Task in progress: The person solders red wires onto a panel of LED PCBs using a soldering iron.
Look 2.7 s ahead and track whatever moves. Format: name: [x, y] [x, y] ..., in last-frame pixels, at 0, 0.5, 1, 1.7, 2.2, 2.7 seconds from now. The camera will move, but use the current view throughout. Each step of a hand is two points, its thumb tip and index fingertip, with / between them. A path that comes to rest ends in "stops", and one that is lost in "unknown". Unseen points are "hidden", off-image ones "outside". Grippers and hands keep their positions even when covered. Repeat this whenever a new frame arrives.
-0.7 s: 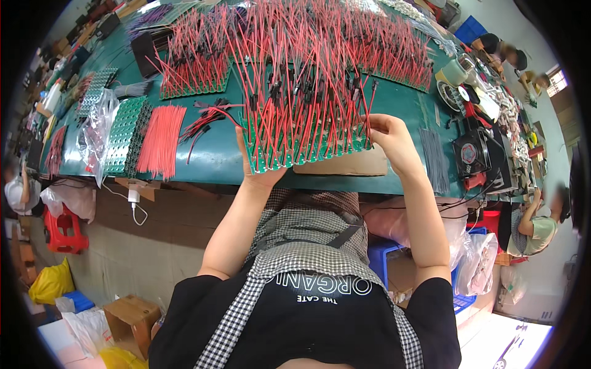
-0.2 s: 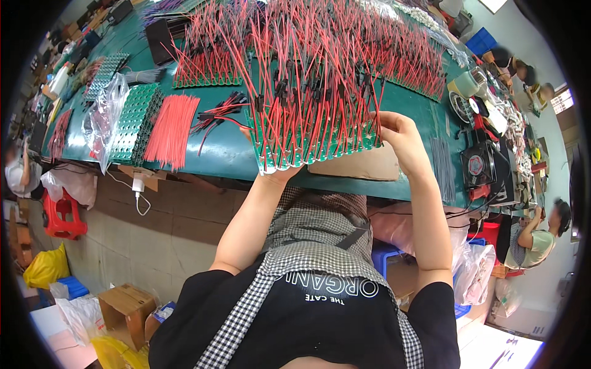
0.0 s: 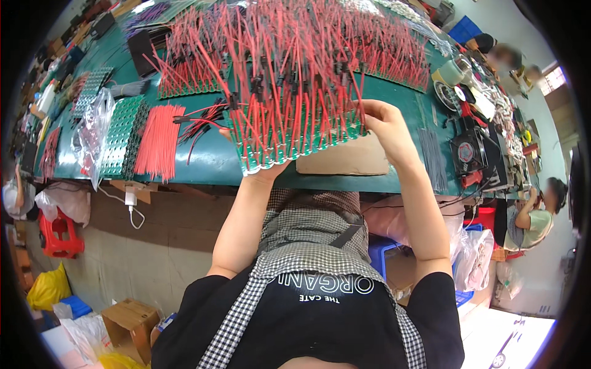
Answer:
green LED PCB panel with red wires: [295, 125] [269, 132] [260, 129] [263, 116] [309, 92] [307, 93]
brown cardboard-faced foam pad: [344, 155] [344, 155] [339, 148] [417, 128] [428, 49] [342, 49]
left hand: [218, 131]/[267, 96] [273, 129]/[266, 105] [260, 125]/[254, 103] [259, 115]/[248, 92] [221, 92]/[283, 57] [236, 89]/[296, 59]
right hand: [360, 115]/[350, 103] [349, 117]/[341, 106] [365, 166]/[385, 163] [417, 145]/[419, 136] [412, 86]/[411, 66] [370, 114]/[368, 59]

